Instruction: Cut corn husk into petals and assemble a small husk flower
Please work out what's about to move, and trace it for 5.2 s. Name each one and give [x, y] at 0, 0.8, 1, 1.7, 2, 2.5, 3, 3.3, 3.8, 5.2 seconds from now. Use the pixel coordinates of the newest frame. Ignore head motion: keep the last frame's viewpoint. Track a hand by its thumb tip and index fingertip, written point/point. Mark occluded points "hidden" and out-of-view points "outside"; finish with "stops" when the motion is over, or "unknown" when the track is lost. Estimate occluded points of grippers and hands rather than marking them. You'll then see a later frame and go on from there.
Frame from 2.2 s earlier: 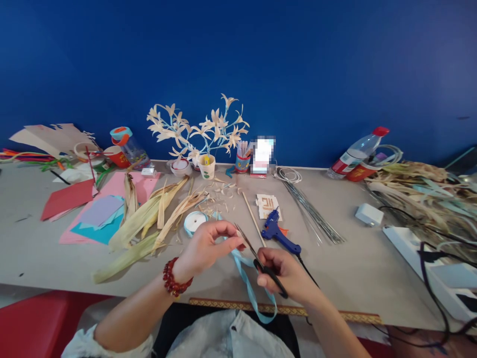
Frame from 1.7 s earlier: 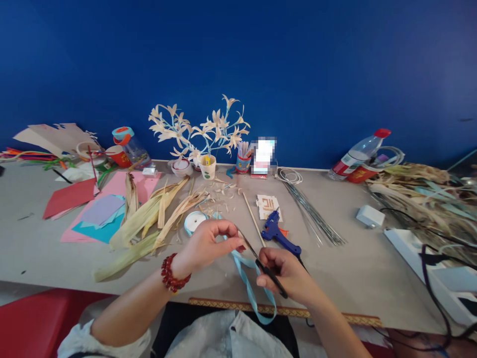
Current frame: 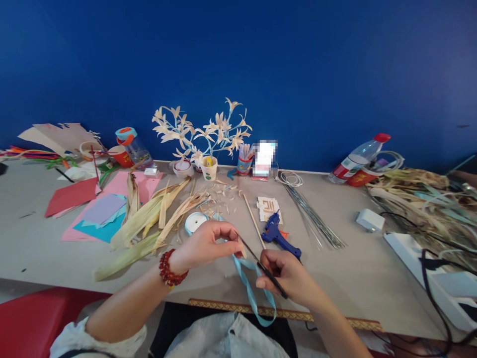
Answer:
black-handled scissors: [262, 266] [257, 254] [254, 253] [247, 258] [247, 263] stops
small corn husk petal: [242, 249] [236, 238] [234, 237] [233, 222] [231, 220] [232, 221] [232, 225] stops
left hand: [243, 246]/[243, 250] [236, 234]/[237, 242] [237, 236]/[236, 242] [234, 220]/[230, 223] [232, 221]/[229, 224] [227, 218]/[229, 218] [229, 225]/[231, 229] [225, 223]/[226, 228] [227, 223]/[228, 230] [232, 226]/[233, 232]
right hand: [253, 282]/[275, 275] [257, 261]/[266, 259] [256, 260]/[263, 254] [252, 257]/[254, 255] [244, 230]/[234, 225] [239, 224]/[235, 225] [235, 227]/[235, 230] [241, 228]/[240, 231] stops

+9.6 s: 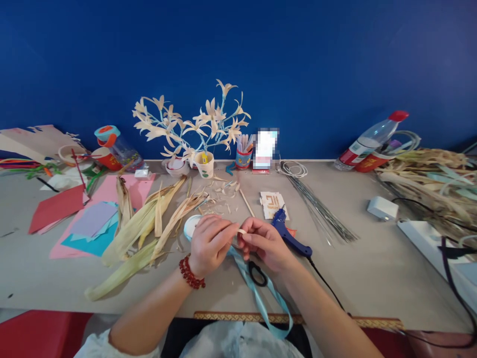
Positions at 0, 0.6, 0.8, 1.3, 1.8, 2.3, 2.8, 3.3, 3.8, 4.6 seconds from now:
small corn husk petal: [241, 231] [237, 229] [239, 229] [268, 207] [233, 186] stops
narrow corn husk strip: hidden hidden hidden hidden hidden hidden hidden hidden [193, 214] [227, 228]
thin wooden stick: [247, 204] [247, 204] [247, 204] [247, 204] [247, 204] [247, 204] [247, 204] [247, 204] [247, 204] [265, 230]
left hand: [230, 235]/[242, 228] [233, 225]/[232, 228] [233, 225]/[231, 229] [233, 227]/[232, 234] [246, 248]/[245, 254] [261, 283]/[262, 289] [214, 222]/[218, 223] [211, 233]/[214, 236] [197, 232]/[196, 232] [228, 241]/[227, 245]
right hand: [242, 236]/[245, 237] [249, 225]/[240, 227] [246, 229]/[241, 226] [254, 205]/[253, 208] [235, 188]/[232, 188] [257, 213]/[254, 215] [261, 264]/[255, 265] [265, 265]/[259, 265] [266, 271]/[265, 260] [279, 253]/[283, 256]

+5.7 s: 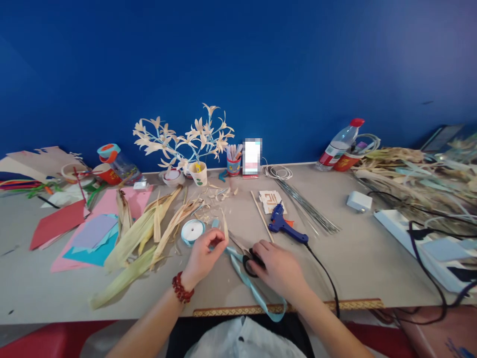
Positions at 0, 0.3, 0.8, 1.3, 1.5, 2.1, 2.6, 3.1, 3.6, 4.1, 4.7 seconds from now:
black-handled scissors: [249, 256] [250, 255] [266, 250] [266, 250] [249, 250] [247, 249] [252, 249] [259, 257] stops
narrow corn husk strip: [225, 227] [228, 237] [222, 238] [224, 218] [225, 208] [230, 212] [232, 212] [239, 216] [242, 223] [242, 223] [242, 240]
left hand: [226, 240]/[225, 246] [228, 246]/[228, 254] [223, 248]/[222, 253] [227, 228]/[223, 232] [228, 212]/[224, 217] [235, 217]/[231, 220] [237, 217]/[234, 223] [241, 225]/[243, 233] [242, 232]/[244, 240] stops
right hand: [253, 258]/[257, 256] [258, 261]/[262, 259] [271, 259]/[269, 257] [266, 257]/[268, 253] [249, 257]/[250, 256] [247, 256]/[251, 258] [249, 255]/[258, 260] [260, 265]/[262, 264] [255, 269]/[260, 268] [252, 265]/[261, 267] [253, 265]/[265, 268]

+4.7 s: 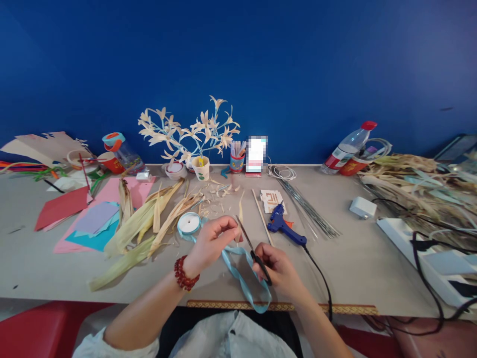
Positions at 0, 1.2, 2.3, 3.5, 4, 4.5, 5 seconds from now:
black-handled scissors: [254, 254] [262, 232] [253, 260] [260, 237] [250, 260] stops
narrow corn husk strip: [240, 237] [245, 244] [233, 230] [240, 237] [239, 234] stops
left hand: [239, 228]/[240, 240] [240, 240]/[239, 243] [237, 234]/[234, 238] stops
right hand: [249, 262]/[261, 266] [246, 245]/[255, 238] [252, 276]/[259, 268] [243, 250]/[252, 244] [248, 273]/[255, 268] stops

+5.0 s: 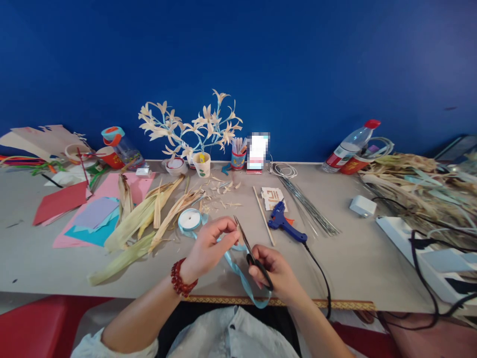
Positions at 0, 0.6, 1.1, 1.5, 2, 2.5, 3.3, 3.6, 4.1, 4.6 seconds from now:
black-handled scissors: [252, 257] [263, 227] [267, 230] [252, 257] [252, 257] [252, 256] [254, 257] [255, 257] [256, 257] [260, 244]
narrow corn husk strip: [238, 231] [246, 246] [243, 235] [233, 223] [233, 224] [233, 224] [238, 230] [238, 232] [239, 235] [237, 238]
left hand: [239, 232]/[239, 244] [244, 246]/[241, 253] [243, 235]/[242, 239] [237, 227]/[237, 231] [238, 228]/[236, 232] [238, 228]/[237, 231] [243, 236]/[239, 241] [244, 238]/[242, 241] [244, 238]/[245, 239] [239, 235]/[238, 243]
right hand: [248, 268]/[258, 267] [246, 244]/[256, 233] [248, 240]/[256, 232] [251, 269]/[255, 263] [249, 270]/[256, 265] [248, 271]/[257, 265] [251, 273]/[261, 266] [249, 273]/[262, 266] [249, 272]/[265, 266] [255, 251]/[271, 256]

